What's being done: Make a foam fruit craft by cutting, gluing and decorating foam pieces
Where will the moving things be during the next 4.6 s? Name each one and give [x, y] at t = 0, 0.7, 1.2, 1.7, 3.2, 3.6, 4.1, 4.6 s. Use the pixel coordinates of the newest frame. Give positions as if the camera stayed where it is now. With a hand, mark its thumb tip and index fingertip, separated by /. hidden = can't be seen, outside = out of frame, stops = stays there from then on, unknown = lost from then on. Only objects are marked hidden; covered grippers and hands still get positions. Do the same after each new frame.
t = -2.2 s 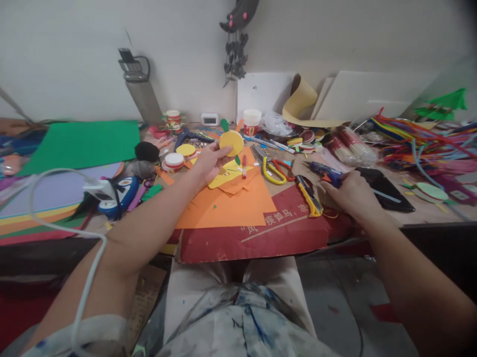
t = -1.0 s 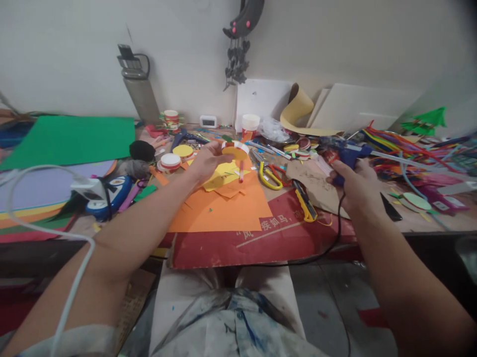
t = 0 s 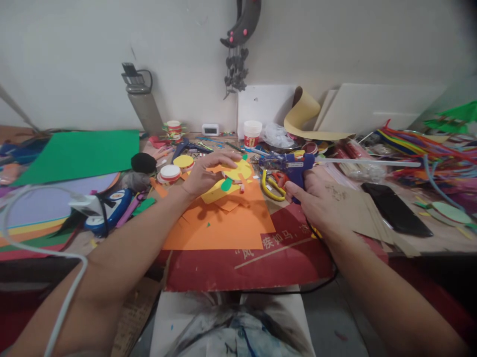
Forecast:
yellow round foam craft with green and orange tabs: [237, 171] [240, 172] [239, 172] [232, 159] [226, 151] [224, 153] [232, 173] [237, 178]
blue hot glue gun: [295, 167] [294, 168] [295, 169] [356, 174] [351, 199] stops
small orange foam strip: hidden hidden hidden hidden [243, 197] [253, 175] [260, 163] [255, 166]
left hand: [236, 177]/[236, 169] [232, 179]/[238, 171] [232, 180]/[236, 170] [234, 171]/[229, 159] [226, 157]/[220, 152] [226, 161]/[222, 152] [235, 181]/[228, 168] [235, 185]/[233, 171]
right hand: [285, 180]/[286, 180] [286, 182]/[283, 175] [285, 182]/[286, 174] [343, 183]/[340, 190] [246, 203]/[241, 202] [257, 181]/[253, 182] [265, 166]/[260, 166] [263, 169]/[253, 172]

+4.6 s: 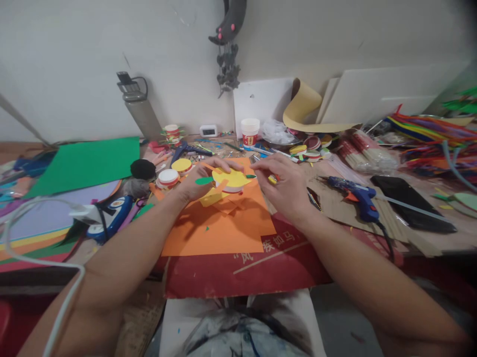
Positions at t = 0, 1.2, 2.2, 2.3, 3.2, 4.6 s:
yellow round foam craft with green and orange tabs: [231, 180] [228, 172] [233, 159] stops
small orange foam strip: [250, 167] [247, 177] [250, 170] [251, 170] [251, 173] [256, 172]
left hand: [228, 188]/[228, 173] [232, 180]/[226, 169] [237, 165]/[233, 163] stops
right hand: [258, 169]/[249, 173] [252, 180]/[247, 179] [247, 174]/[244, 175] [247, 174]/[244, 175] [246, 172]/[249, 172] [260, 152]/[257, 165]

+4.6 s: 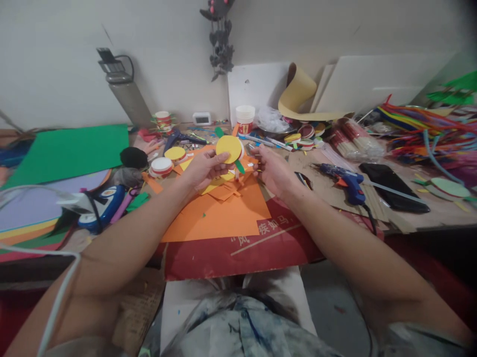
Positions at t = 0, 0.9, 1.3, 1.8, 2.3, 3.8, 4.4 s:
yellow round foam craft with green and orange tabs: [229, 150] [230, 151] [220, 144] [216, 142] [209, 137] [215, 140] [217, 138]
left hand: [233, 153]/[229, 154] [233, 155]/[231, 154] [219, 149]/[216, 150] [215, 144]/[209, 147] [206, 140]/[203, 143] [214, 141]/[209, 144] [217, 143]/[212, 145]
right hand: [256, 139]/[252, 152] [252, 146]/[255, 150] [251, 150]/[257, 156] [256, 142]/[259, 162] [249, 162]/[250, 160] [254, 150]/[262, 143] [334, 174]/[345, 170]

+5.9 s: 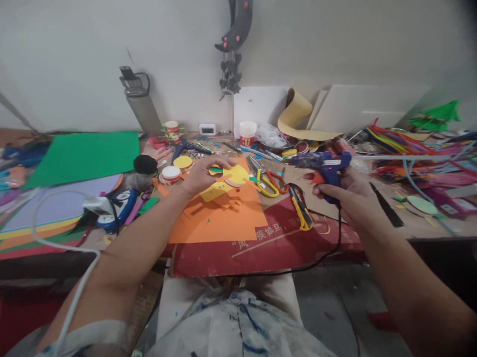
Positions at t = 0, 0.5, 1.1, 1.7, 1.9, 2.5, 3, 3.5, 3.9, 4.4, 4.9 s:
yellow round foam craft with green and orange tabs: [236, 177] [240, 181] [240, 181] [239, 181] [240, 181] [238, 179] [232, 163] [230, 161] [220, 150] [223, 155] [224, 165]
blue hot glue gun: [328, 167] [299, 169] [293, 170] [292, 169] [293, 169] [295, 170] [337, 174] [328, 186] stops
small orange foam strip: hidden hidden hidden hidden hidden hidden hidden hidden hidden [231, 195] [251, 171]
left hand: [236, 177]/[229, 171] [237, 180]/[232, 173] [238, 183]/[231, 173] [238, 182]/[232, 174] [236, 180]/[233, 174] [234, 181]/[232, 173] [227, 169]/[223, 158] [225, 169]/[222, 157] [218, 155]/[211, 145] [218, 161]/[214, 152] [218, 167]/[214, 158]
right hand: [315, 185]/[322, 172] [292, 184]/[294, 177] [288, 185]/[289, 176] [287, 185]/[292, 180] [287, 185]/[291, 179] [289, 186]/[294, 176] [330, 184]/[334, 188] [287, 184]/[289, 186] [231, 207]/[233, 200] [240, 198]/[234, 201] [252, 171]/[246, 172]

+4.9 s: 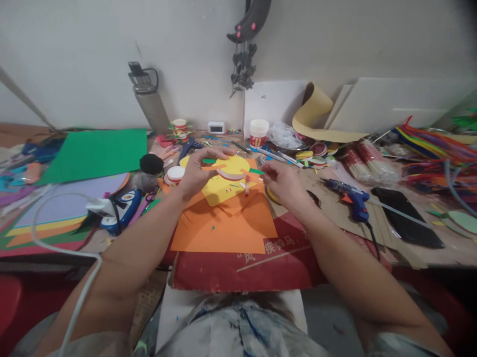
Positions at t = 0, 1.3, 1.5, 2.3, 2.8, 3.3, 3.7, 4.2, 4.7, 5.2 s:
yellow round foam craft with green and orange tabs: [233, 169] [234, 179] [234, 179] [234, 176] [235, 170] [236, 154] [237, 155] [238, 154] [234, 152] [228, 154]
small orange foam strip: [262, 175] [254, 170] [253, 170] [251, 172] [257, 177] [258, 169] [258, 169] [257, 169] [254, 166] hidden
left hand: [226, 171]/[222, 160] [231, 177]/[229, 168] [232, 176]/[229, 167] [230, 175]/[227, 166] [233, 176]/[227, 163] [234, 161]/[230, 157] [236, 160]/[232, 159] [237, 161]/[232, 159] [233, 157]/[227, 157] [225, 154]/[221, 156]
right hand: [263, 175]/[257, 176] [261, 171]/[250, 172] [260, 171]/[250, 173] [258, 174]/[246, 176] [251, 180]/[249, 175] [251, 178]/[248, 163] [250, 178]/[245, 166] [252, 177]/[247, 167] [254, 173]/[249, 164] [262, 164]/[264, 167]

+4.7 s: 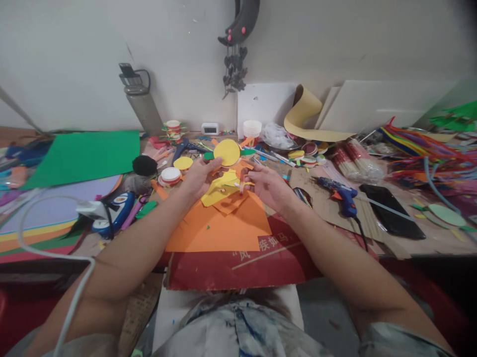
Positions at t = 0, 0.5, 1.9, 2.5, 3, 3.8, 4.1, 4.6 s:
yellow round foam craft with green and orange tabs: [227, 153] [221, 155] [239, 167] [241, 167] [202, 135] [228, 170] [226, 177] [224, 181]
left hand: [226, 158]/[221, 157] [219, 154]/[214, 156] [236, 172]/[232, 168] [239, 173]/[235, 171] [199, 139]/[195, 142] [229, 170]/[220, 171] [227, 177]/[217, 179] [213, 158]/[210, 167]
right hand: [247, 173]/[243, 164] [255, 164]/[257, 166] [248, 166]/[253, 160] [249, 168]/[259, 157] [269, 149]/[272, 169] unknown

